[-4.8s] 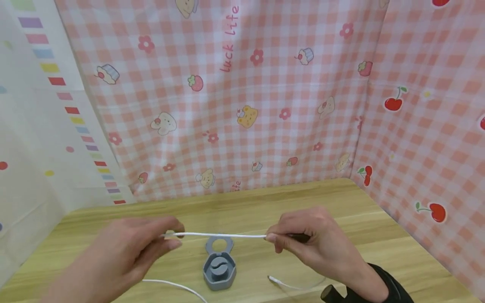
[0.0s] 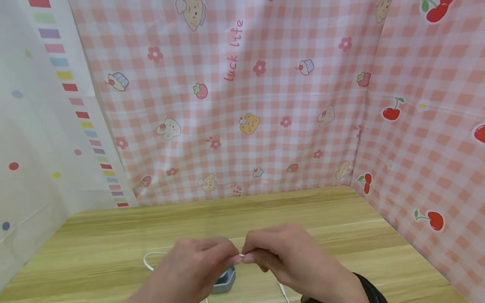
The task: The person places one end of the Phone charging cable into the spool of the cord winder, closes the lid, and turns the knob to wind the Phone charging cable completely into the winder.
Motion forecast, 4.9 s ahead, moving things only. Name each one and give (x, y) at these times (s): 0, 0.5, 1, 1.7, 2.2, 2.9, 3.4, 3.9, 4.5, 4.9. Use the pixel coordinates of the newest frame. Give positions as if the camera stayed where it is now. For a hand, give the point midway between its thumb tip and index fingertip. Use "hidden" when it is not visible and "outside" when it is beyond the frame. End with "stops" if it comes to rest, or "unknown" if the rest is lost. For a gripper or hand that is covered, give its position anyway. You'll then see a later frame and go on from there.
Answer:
white phone charging cable: (242, 256) (259, 220) (258, 238) (241, 243) (278, 203) (304, 184) (293, 225) (266, 263) (293, 246) (296, 249)
left hand: (238, 255) (208, 232) (224, 243) (238, 245) (227, 261) (201, 271) (185, 254) (209, 253) (206, 260) (202, 266)
right hand: (245, 252) (299, 215) (267, 234) (244, 249) (288, 205) (319, 187) (309, 223) (250, 244) (226, 253) (224, 258)

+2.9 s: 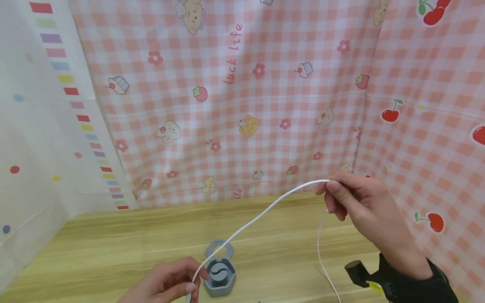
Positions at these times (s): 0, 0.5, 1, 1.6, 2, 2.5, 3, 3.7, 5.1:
white phone charging cable: (303, 186) (293, 227) (266, 265) (294, 249) stops
left hand: (201, 273) (185, 256) (208, 256) (206, 262) (202, 269) (202, 274) (207, 272) (210, 275) (205, 270)
right hand: (319, 189) (308, 225) (250, 246) (226, 256) (224, 261) (224, 265) (225, 266) (228, 262) (239, 263)

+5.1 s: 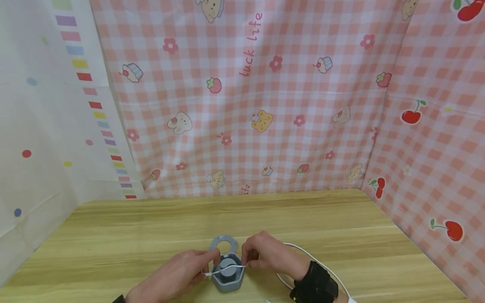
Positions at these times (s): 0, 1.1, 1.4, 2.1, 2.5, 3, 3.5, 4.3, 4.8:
white phone charging cable: (306, 252) (305, 251) (305, 251) (304, 251) (304, 250) (285, 283) (285, 284) (287, 274) (282, 264)
gray hexagonal cord winder: (227, 272) (228, 276) (228, 276) (226, 275) (232, 258) (237, 251) (235, 255) (244, 271) (237, 259)
left hand: (213, 265) (217, 266) (222, 270) (222, 274) (227, 253) (222, 239) (222, 244) (232, 258) (226, 248)
right hand: (246, 259) (247, 266) (237, 264) (228, 273) (234, 256) (238, 249) (237, 250) (253, 225) (250, 224)

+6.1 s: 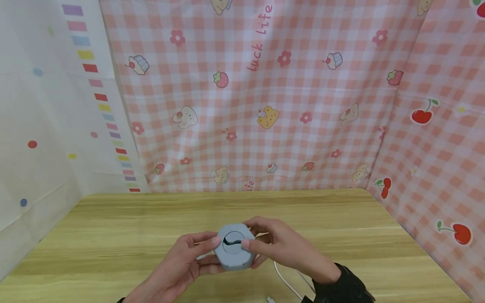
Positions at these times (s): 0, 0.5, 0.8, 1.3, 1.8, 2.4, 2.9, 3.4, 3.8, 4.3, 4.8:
white phone charging cable: (282, 278) (282, 278) (283, 278) (306, 248) (285, 281) (233, 215) (239, 219) (233, 212) (236, 203) (233, 208) (227, 181)
gray hexagonal cord winder: (234, 247) (234, 247) (234, 246) (240, 253) (250, 242) (285, 214) (266, 219) (270, 206) (288, 193) (259, 206) (261, 173)
left hand: (224, 233) (224, 238) (225, 238) (231, 242) (229, 235) (198, 233) (241, 222) (218, 229) (201, 236) (231, 215) (218, 211)
right hand: (239, 232) (238, 234) (236, 233) (230, 248) (240, 237) (272, 214) (256, 215) (261, 200) (276, 190) (251, 202) (251, 171)

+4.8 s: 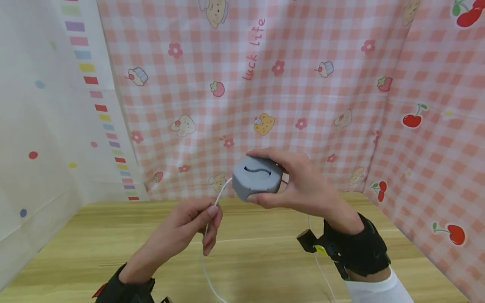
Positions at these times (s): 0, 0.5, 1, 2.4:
white phone charging cable: (224, 187) (228, 145) (217, 123) (229, 72)
gray hexagonal cord winder: (257, 178) (269, 134) (266, 119) (275, 73)
left hand: (216, 216) (214, 229) (253, 286) (263, 292)
right hand: (247, 176) (260, 133) (260, 116) (269, 71)

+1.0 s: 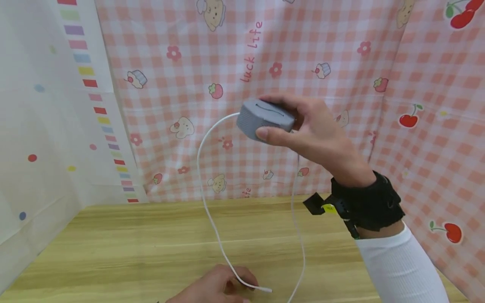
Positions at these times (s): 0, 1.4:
white phone charging cable: (216, 125) (227, 74)
gray hexagonal cord winder: (264, 120) (272, 76)
left hand: (253, 286) (263, 292)
right hand: (258, 118) (266, 74)

